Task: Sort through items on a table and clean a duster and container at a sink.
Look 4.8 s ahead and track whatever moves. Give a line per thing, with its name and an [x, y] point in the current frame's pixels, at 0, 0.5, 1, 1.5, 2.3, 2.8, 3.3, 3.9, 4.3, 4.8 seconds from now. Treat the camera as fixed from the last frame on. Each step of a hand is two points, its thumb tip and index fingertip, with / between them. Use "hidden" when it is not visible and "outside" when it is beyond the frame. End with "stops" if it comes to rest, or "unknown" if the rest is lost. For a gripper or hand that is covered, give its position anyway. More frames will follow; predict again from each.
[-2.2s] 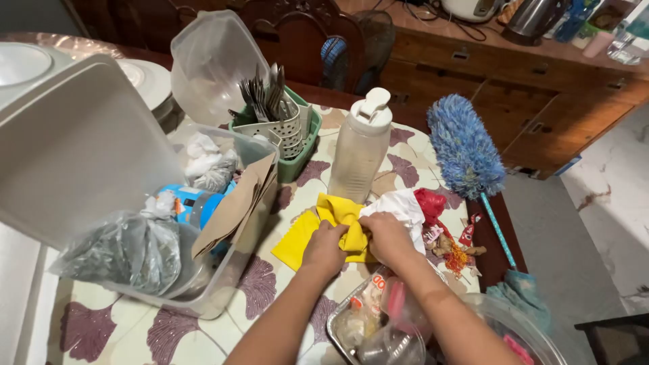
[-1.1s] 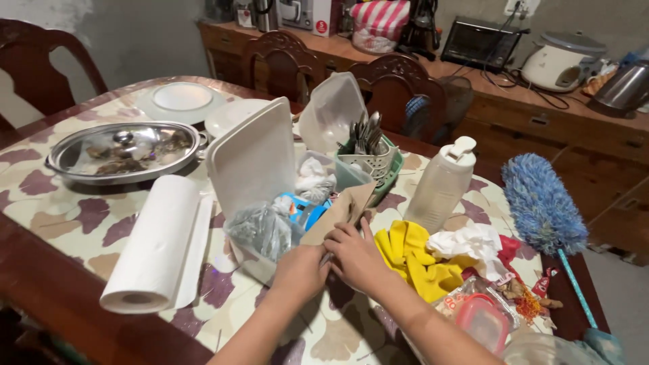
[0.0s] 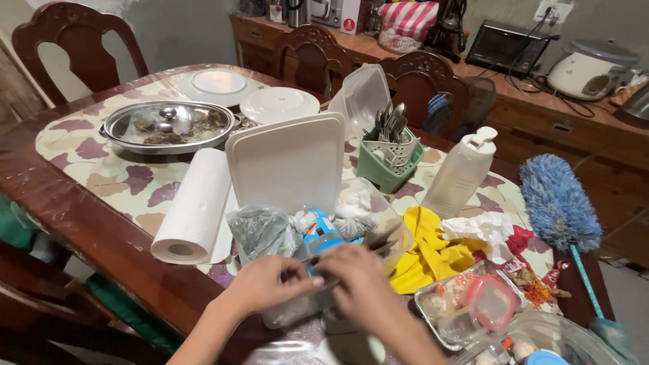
large clear plastic bin: [319, 269] [327, 263] [327, 263] [327, 263] [327, 264] [328, 279] [326, 288] stops
folded brown paper bags: [375, 245] [359, 243] [463, 188] [448, 249] [443, 242] stops
blue-lidded peanut butter jar: [319, 233] [319, 233] [319, 233] [319, 233] [319, 233] [319, 233] [331, 265] [318, 239] [315, 239] [313, 235]
left hand: [319, 287]/[299, 287] [338, 253]/[343, 232] [397, 216]/[385, 184] [428, 254]/[433, 242] [381, 282]/[374, 276] [361, 298]/[363, 295] [309, 283]/[343, 241] [337, 243]/[308, 216] [332, 241]/[304, 213] [330, 240]/[301, 209]
right hand: [337, 286]/[321, 268] [382, 250]/[372, 238] [472, 186]/[478, 187] [462, 242]/[463, 242] [371, 253]/[361, 247] [358, 277]/[358, 273] [333, 262]/[343, 248] [354, 285]/[366, 258] [361, 265]/[371, 249] [362, 257]/[361, 246]

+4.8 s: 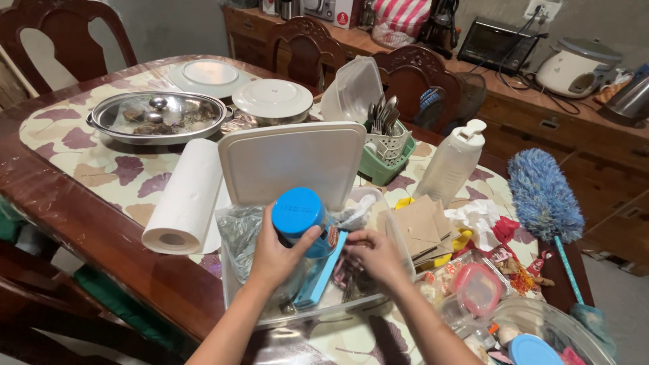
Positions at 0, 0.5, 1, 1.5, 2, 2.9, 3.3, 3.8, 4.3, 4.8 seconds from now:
blue-lidded peanut butter jar: [300, 225] [305, 227] [301, 222] [297, 213] [288, 217] [283, 217] [343, 263] outside hidden hidden
light blue plastic tray: [323, 270] [327, 269] [319, 274] [320, 263] [325, 243] [328, 225] [394, 269] outside hidden hidden
pink plastic lattice holder: hidden hidden hidden [349, 251] [357, 229] [354, 190] [432, 234] outside hidden hidden
left hand: [317, 231]/[289, 201] [323, 235]/[294, 202] [318, 229]/[287, 199] [308, 217]/[286, 195] [288, 198]/[277, 184] [280, 181]/[289, 171] [344, 212]/[350, 196] outside/[565, 324] unknown
right hand: [350, 248]/[349, 238] [343, 266]/[352, 249] [337, 227]/[333, 241] [343, 222]/[343, 233] [357, 202]/[353, 210] [358, 195]/[352, 187] [431, 239]/[429, 226] outside unknown

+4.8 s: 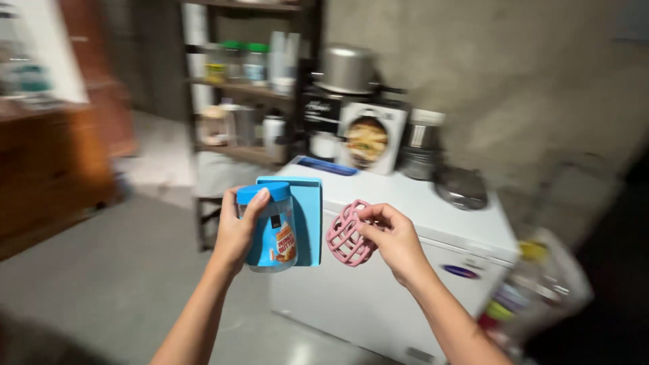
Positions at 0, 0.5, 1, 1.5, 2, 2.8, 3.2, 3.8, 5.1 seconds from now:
blue-lidded peanut butter jar: [269, 227] [448, 223] [549, 204] [578, 200] [561, 214] [509, 240] [507, 237] hidden hidden
light blue plastic tray: [302, 221] [477, 226] [573, 198] [592, 193] [558, 220] [503, 226] [512, 224] [529, 222] hidden
pink plastic lattice holder: [351, 234] [508, 246] [590, 220] [604, 217] [563, 242] [533, 242] [533, 264] hidden hidden
left hand: [262, 195]/[254, 191] [461, 200]/[440, 192] [567, 186]/[543, 176] [599, 189]/[571, 179] [574, 218]/[553, 199] [510, 250]/[507, 234] [515, 245]/[498, 228] [538, 215]/[521, 216] [490, 151]/[441, 148]
right hand: [359, 227]/[359, 218] [519, 243]/[520, 237] [601, 217]/[604, 212] [610, 215]/[612, 210] [569, 239]/[567, 235] [544, 245]/[544, 242] [537, 256]/[537, 255] [558, 209]/[548, 213] [511, 143]/[487, 146]

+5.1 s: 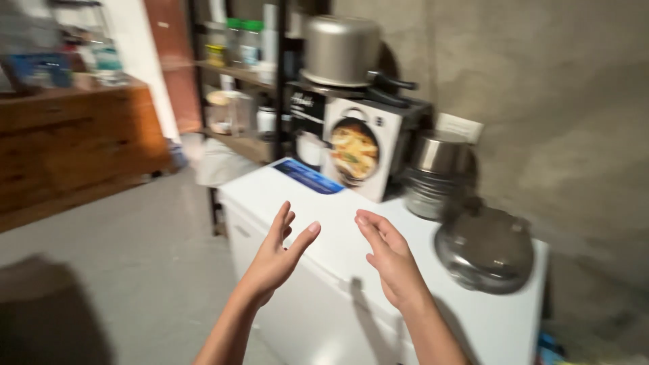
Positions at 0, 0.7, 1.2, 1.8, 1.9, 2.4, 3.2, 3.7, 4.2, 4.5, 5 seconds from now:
left hand: [317, 228]/[285, 204] outside outside outside outside outside outside outside outside outside outside
right hand: [363, 222]/[357, 214] outside/[2, 237] outside outside outside outside outside outside outside outside outside

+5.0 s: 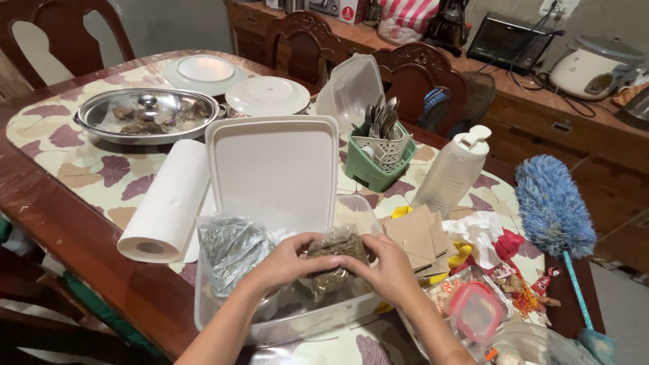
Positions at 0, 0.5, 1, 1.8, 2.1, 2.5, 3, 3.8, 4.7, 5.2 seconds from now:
clear packet of dried herbs: [336, 258] [365, 246] outside [361, 363] stops
small knotted white bag of gray powder: hidden [311, 283] [329, 269] [349, 250] [356, 263] [359, 268] [346, 324] outside [294, 357] [294, 357]
crinkled gray-green plastic bag: [233, 250] [233, 250] [233, 250] [233, 250] [233, 250] [233, 250] [233, 250] [233, 250] [238, 272] [287, 295]
left hand: [336, 261]/[333, 244] [337, 249]/[345, 221] [327, 296]/[335, 253] [335, 245]/[348, 228] [337, 251]/[362, 226] [344, 253]/[367, 234] [334, 334]/[342, 297] [322, 361]/[330, 335] [235, 274]/[233, 236] [284, 278]/[274, 248]
right hand: [342, 261]/[359, 249] [374, 255]/[379, 230] [391, 359]/[382, 333] [408, 273]/[400, 241] [397, 266]/[389, 229] [405, 262]/[396, 237] [376, 339]/[369, 302] [352, 362]/[345, 344] [253, 285]/[255, 225] [319, 272]/[317, 228]

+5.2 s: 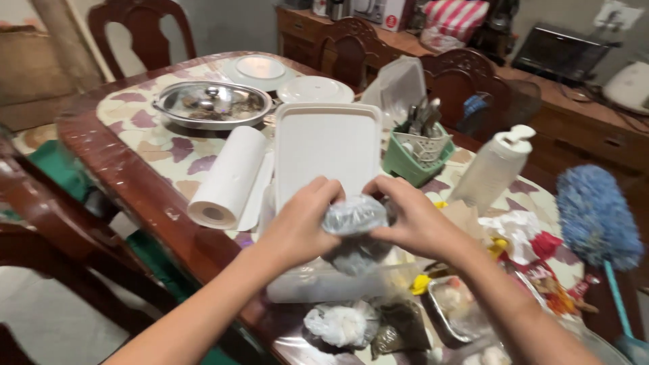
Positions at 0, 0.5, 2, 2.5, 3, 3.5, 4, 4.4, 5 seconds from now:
white rectangular lid: [329, 162] [329, 162] [329, 162] [329, 162] [329, 162] [329, 162] [329, 162] [329, 162] [334, 174]
crinkled gray-green plastic bag: [356, 228] [416, 329] [384, 258] stops
small round clear plastic tub: [304, 253] [304, 253] [312, 235] [318, 211] [315, 226] [293, 277] [288, 273] stops
left hand: [342, 231]/[337, 204] [388, 344]/[399, 300] [304, 218]/[291, 213] [297, 184]/[299, 183] [291, 199]/[294, 192] [270, 257]/[273, 249] [265, 253]/[262, 243] [286, 178]/[278, 176] [307, 183]/[285, 164]
right hand: [370, 231]/[372, 194] [425, 327]/[413, 300] [331, 219]/[339, 209] [341, 197]/[342, 184] [348, 209]/[339, 198] [324, 270]/[319, 258] [322, 262]/[320, 243] [364, 176]/[363, 166] [363, 200]/[371, 183]

